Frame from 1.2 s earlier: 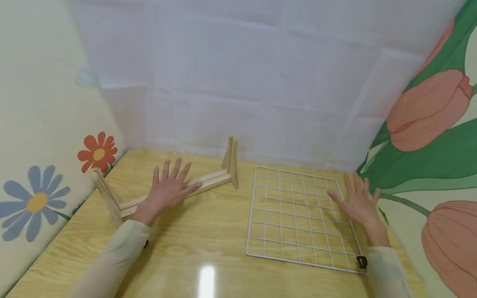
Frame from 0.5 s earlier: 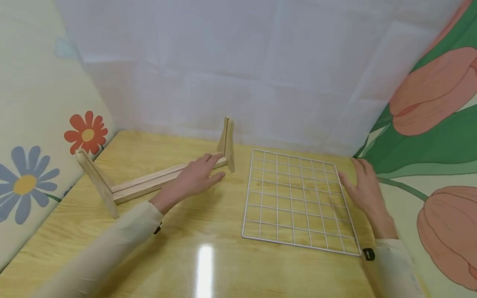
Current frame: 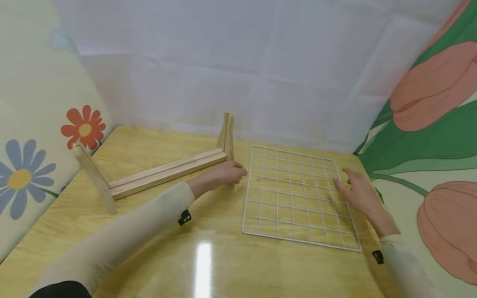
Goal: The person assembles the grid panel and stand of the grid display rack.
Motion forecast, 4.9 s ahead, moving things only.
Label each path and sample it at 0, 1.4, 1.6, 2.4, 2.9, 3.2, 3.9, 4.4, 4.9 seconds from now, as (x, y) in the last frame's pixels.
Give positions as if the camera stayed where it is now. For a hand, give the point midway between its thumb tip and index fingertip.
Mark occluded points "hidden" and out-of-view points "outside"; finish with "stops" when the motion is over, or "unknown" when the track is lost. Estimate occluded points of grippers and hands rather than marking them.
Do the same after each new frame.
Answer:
white wire grid panel: (297, 193) (298, 193) (297, 193) (296, 186) (298, 170) (299, 158) (293, 136) stops
left hand: (230, 170) (235, 180) (235, 183) (234, 172) (234, 158) (233, 149) (224, 135) stops
right hand: (321, 173) (319, 197) (318, 198) (315, 196) (321, 180) (325, 169) (321, 147) (290, 142) (286, 140)

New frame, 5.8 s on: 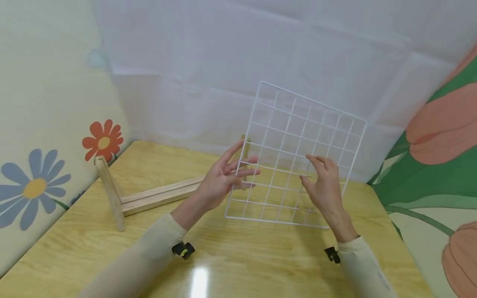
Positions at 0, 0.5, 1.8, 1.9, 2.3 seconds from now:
white wire grid panel: (295, 161) (283, 156) (299, 147) (304, 147) (317, 145)
wooden slotted stand: (180, 190) (180, 190) (184, 188) (185, 188) (193, 186)
left hand: (227, 160) (207, 161) (91, 165) (92, 166) (108, 162)
right hand: (287, 166) (274, 163) (290, 155) (293, 155) (304, 154)

